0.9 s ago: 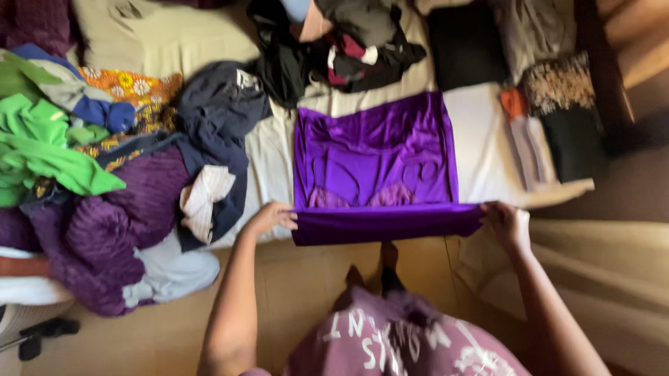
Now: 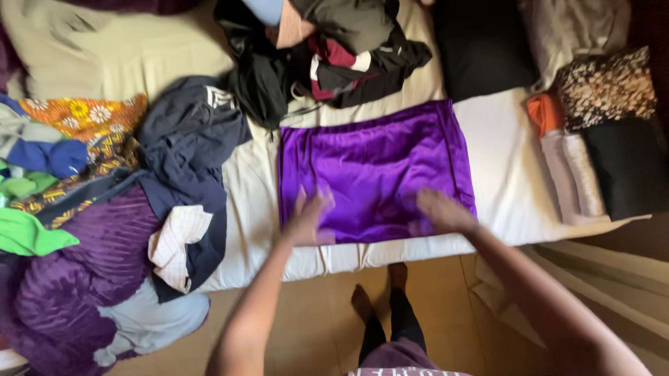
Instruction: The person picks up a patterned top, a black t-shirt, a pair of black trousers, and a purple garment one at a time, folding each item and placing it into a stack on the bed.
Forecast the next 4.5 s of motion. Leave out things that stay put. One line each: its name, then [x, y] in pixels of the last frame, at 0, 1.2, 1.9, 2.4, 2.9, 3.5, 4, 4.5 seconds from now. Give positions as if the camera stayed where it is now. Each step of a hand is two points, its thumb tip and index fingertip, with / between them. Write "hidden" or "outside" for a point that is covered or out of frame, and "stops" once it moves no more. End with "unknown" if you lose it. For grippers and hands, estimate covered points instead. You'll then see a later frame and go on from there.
purple satin garment: [374, 175] [374, 180] [367, 184] [396, 136] [396, 176] [357, 185] [359, 185] [354, 189]
left hand: [330, 229]/[324, 194] [291, 165]/[285, 159] [381, 203]/[381, 179] [358, 177]/[367, 156] [360, 197]/[365, 180] [286, 210]/[287, 213] [274, 190]/[258, 182] [294, 189]/[283, 182]
right hand: [427, 199]/[422, 187] [463, 143]/[474, 142] [446, 150]/[439, 155] [427, 94]/[402, 102] [331, 145]/[326, 154] [401, 199]/[399, 182] [454, 160]/[462, 156] [455, 164]/[471, 167]

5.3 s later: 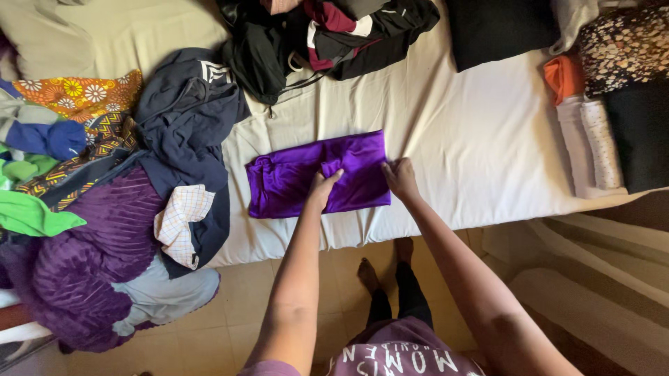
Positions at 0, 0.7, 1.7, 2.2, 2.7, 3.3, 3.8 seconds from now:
purple satin garment: [319, 175] [361, 184] [357, 170] [340, 194] [425, 188] outside outside
left hand: [340, 165]/[335, 161] [377, 178]/[392, 165] [339, 184]/[357, 172] [328, 194]/[320, 194] [407, 190]/[427, 180] [643, 116]/[651, 117] [644, 86]/[655, 82]
right hand: [379, 159]/[394, 157] [397, 165]/[406, 150] [346, 185]/[362, 167] [361, 203]/[372, 194] [460, 200]/[451, 191] outside outside

